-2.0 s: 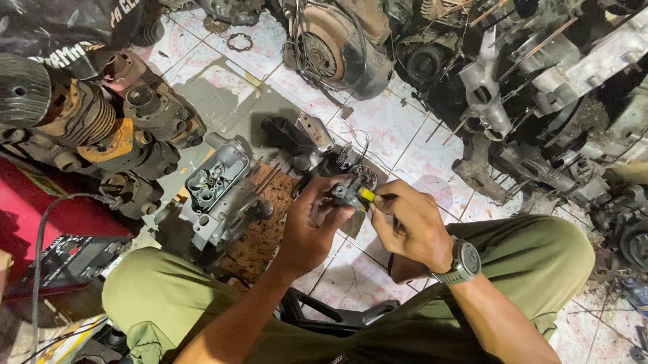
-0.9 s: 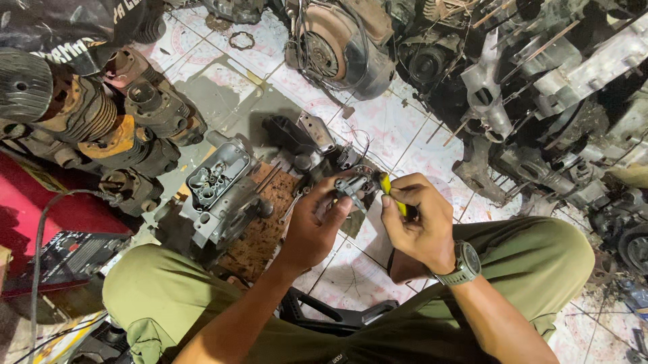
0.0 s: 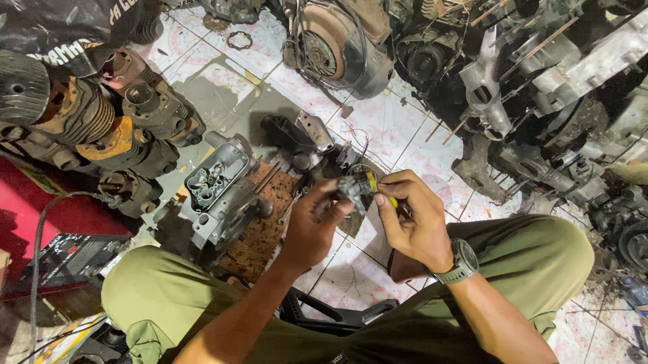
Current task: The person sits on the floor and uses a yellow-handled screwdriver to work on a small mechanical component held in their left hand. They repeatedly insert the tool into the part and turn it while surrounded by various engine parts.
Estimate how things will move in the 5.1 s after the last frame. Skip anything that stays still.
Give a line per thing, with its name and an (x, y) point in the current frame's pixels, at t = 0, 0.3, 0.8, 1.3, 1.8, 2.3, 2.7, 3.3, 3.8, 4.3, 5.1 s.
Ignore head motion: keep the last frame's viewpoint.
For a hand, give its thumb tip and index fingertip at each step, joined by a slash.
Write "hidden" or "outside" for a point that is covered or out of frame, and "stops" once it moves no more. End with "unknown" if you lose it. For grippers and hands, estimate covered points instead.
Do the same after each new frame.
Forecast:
yellow-handled brush tool: (394, 203) (392, 204) (395, 203) (391, 202) (391, 201) (392, 201) (391, 201) (395, 198) (394, 194) (399, 191) (399, 187)
left hand: (350, 205)/(354, 184) (348, 204)/(349, 183) (349, 201)/(348, 181) (343, 199)/(340, 185) (348, 200)/(341, 181) (348, 204)/(342, 185) (348, 203)/(347, 182) (346, 199)/(350, 175) (347, 200)/(354, 176) (345, 202)/(350, 177) (349, 205)/(351, 181)

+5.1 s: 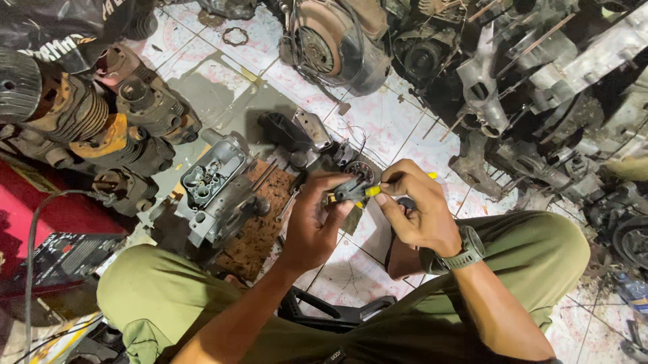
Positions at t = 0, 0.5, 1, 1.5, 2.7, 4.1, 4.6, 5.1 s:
left hand: (349, 203)/(351, 178) (351, 204)/(352, 178) (350, 207)/(343, 185) (355, 208)/(345, 186) (358, 211)/(343, 189) (361, 211)/(345, 187) (360, 214)/(346, 189) (355, 212)/(346, 188)

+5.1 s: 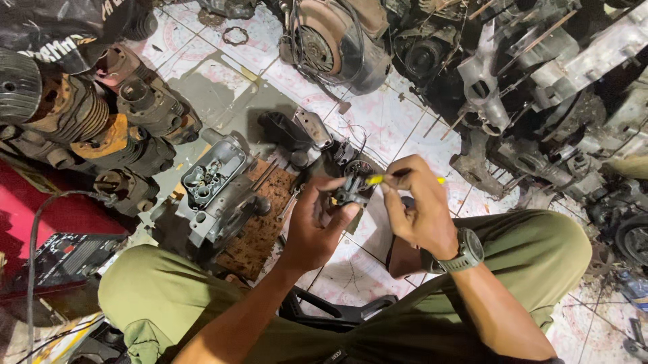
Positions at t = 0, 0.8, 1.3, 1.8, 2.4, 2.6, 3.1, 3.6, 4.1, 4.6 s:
yellow-handled brush tool: (404, 180) (397, 194) (407, 191) (405, 192) (406, 194) (405, 197) (415, 195) (419, 193) (409, 197) (418, 196)
left hand: (353, 211)/(344, 188) (353, 202)/(344, 179) (349, 199)/(347, 179) (354, 204)/(349, 183) (349, 198)/(338, 182) stops
right hand: (385, 184)/(392, 189) (377, 196)/(385, 199) (389, 185)/(393, 187) (383, 189)/(386, 193) (381, 192)/(382, 195) (378, 198)/(378, 199) (387, 191)/(389, 193) (393, 185)/(392, 188) (380, 197)/(377, 194) (390, 190)/(386, 192)

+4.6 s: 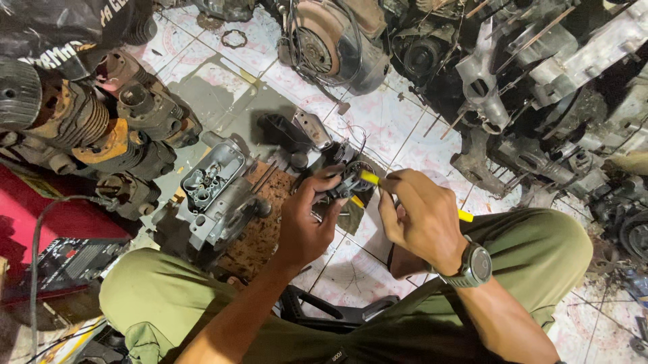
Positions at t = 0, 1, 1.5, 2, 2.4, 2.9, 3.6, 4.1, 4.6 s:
yellow-handled brush tool: (415, 196) (417, 192) (412, 195) (418, 198) (419, 188) (416, 181) (446, 169) (399, 200) (394, 204)
right hand: (387, 191)/(383, 193) (389, 187)/(387, 193) (380, 190)/(381, 197) (385, 196)/(388, 203) (392, 181)/(388, 183) (384, 186)/(386, 195) (412, 184)/(416, 190) (386, 197)/(388, 195) (380, 203)/(384, 204)

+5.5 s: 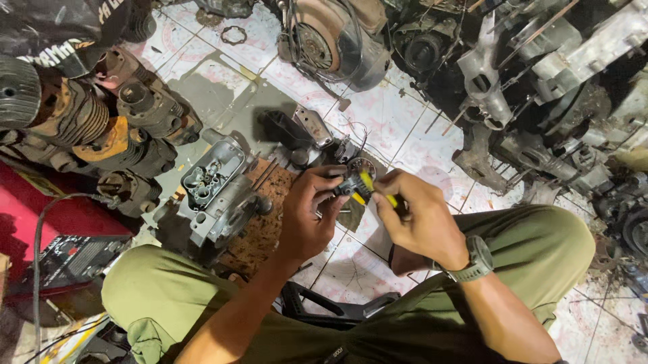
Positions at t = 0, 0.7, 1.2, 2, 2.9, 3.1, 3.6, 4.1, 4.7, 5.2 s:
right hand: (378, 198)/(382, 196) (386, 187)/(390, 190) (374, 201)/(378, 204) (376, 202)/(378, 204) (374, 203)/(373, 206) (382, 199)/(382, 201) (378, 196)/(379, 199) (376, 198)/(380, 204) (370, 206)/(374, 212) (371, 203)/(375, 209)

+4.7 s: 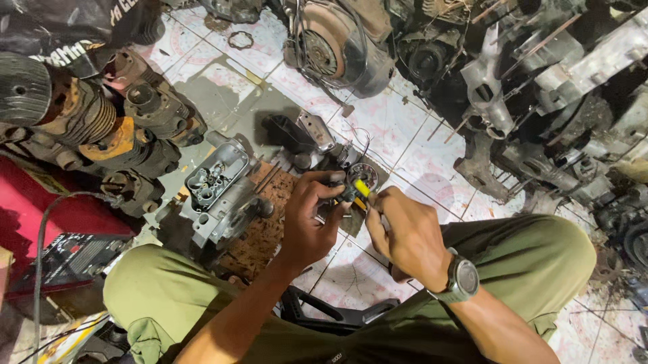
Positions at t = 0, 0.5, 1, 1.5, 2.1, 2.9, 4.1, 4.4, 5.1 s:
yellow-handled brush tool: (391, 215) (393, 214) (392, 212) (392, 211) (396, 209) (396, 206) (399, 207) (398, 206) (411, 188)
left hand: (344, 197)/(341, 190) (343, 197)/(339, 189) (344, 197)/(342, 191) (344, 200)/(347, 192) (343, 199)/(337, 188) (345, 199)/(343, 193) (341, 198)/(339, 192) (338, 198)/(334, 192) (358, 215)/(340, 184)
right hand: (374, 210)/(378, 216) (375, 208)/(378, 214) (374, 204)/(376, 208) (374, 201)/(373, 204) (378, 200)/(378, 203) (375, 195)/(374, 198) (376, 200)/(379, 204) (378, 201)/(379, 204) (396, 189)/(399, 179)

